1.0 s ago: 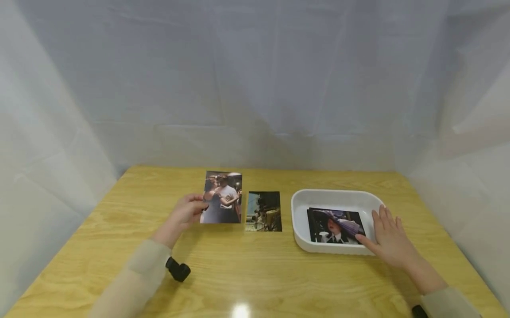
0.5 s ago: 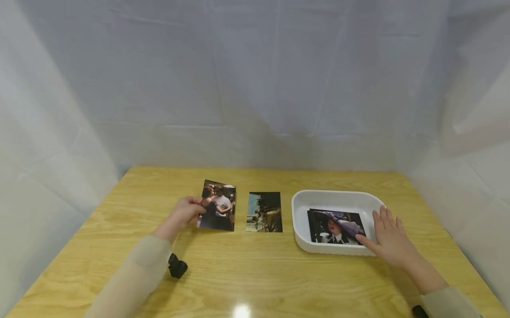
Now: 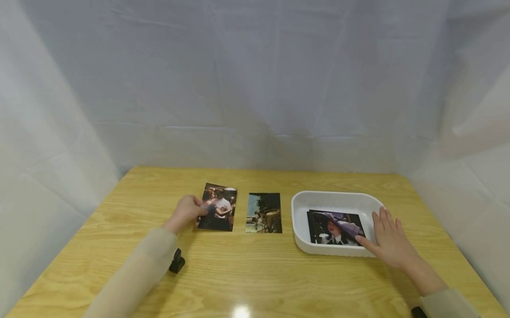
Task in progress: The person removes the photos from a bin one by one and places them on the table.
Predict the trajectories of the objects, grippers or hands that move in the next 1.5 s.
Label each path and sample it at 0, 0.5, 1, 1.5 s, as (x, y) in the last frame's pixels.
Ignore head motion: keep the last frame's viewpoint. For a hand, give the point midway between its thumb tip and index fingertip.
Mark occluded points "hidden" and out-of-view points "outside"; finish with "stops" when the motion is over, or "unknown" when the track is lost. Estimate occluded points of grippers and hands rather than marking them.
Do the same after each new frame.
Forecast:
left hand: (200, 210) (200, 213) (202, 212) (229, 198)

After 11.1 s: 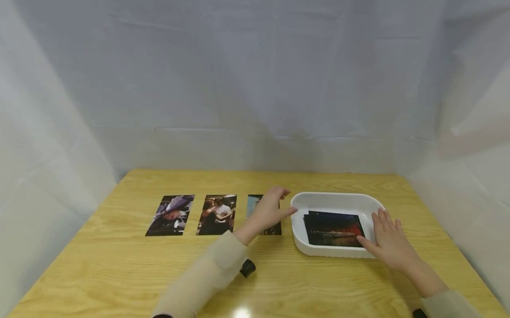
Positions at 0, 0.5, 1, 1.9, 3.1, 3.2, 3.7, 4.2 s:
left hand: (286, 199) (321, 213) (324, 222) (319, 230) (319, 221) (319, 221) (320, 218) (322, 208)

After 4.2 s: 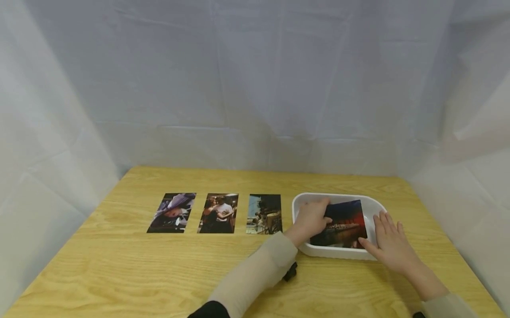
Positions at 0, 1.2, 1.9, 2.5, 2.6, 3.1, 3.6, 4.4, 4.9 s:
dark photo of a ship at sunset: (338, 224) (273, 239) (265, 268) (264, 272) stops
left hand: (323, 209) (250, 238) (240, 273) (238, 275) (238, 275) (248, 261) (292, 228) (327, 212) (330, 223)

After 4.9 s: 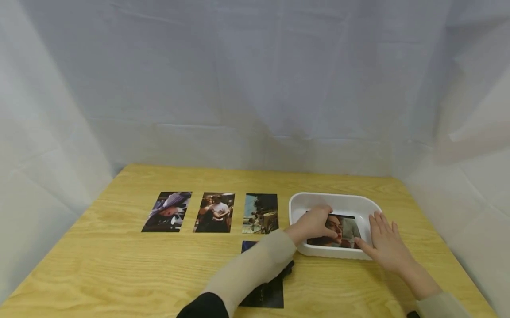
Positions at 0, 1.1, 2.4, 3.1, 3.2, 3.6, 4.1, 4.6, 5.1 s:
close-up photo of a woman's face: (334, 231) (334, 231) (334, 230) (333, 205) (332, 204) (311, 203) (247, 231) (200, 264) (195, 270)
left hand: (326, 223) (317, 232) (325, 218) (308, 192) (307, 193) (282, 204) (223, 233) (179, 265) (172, 275)

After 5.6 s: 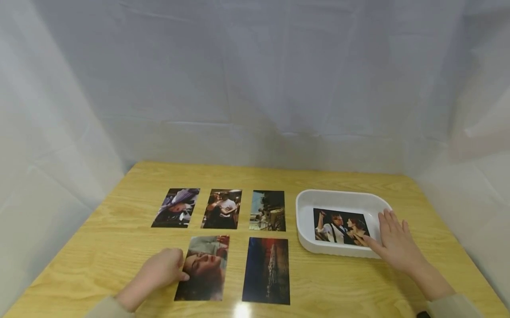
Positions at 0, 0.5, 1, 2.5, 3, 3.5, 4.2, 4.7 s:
left hand: (182, 268) (238, 237) (301, 220) (317, 231) (319, 230) (320, 227) (324, 207) unknown

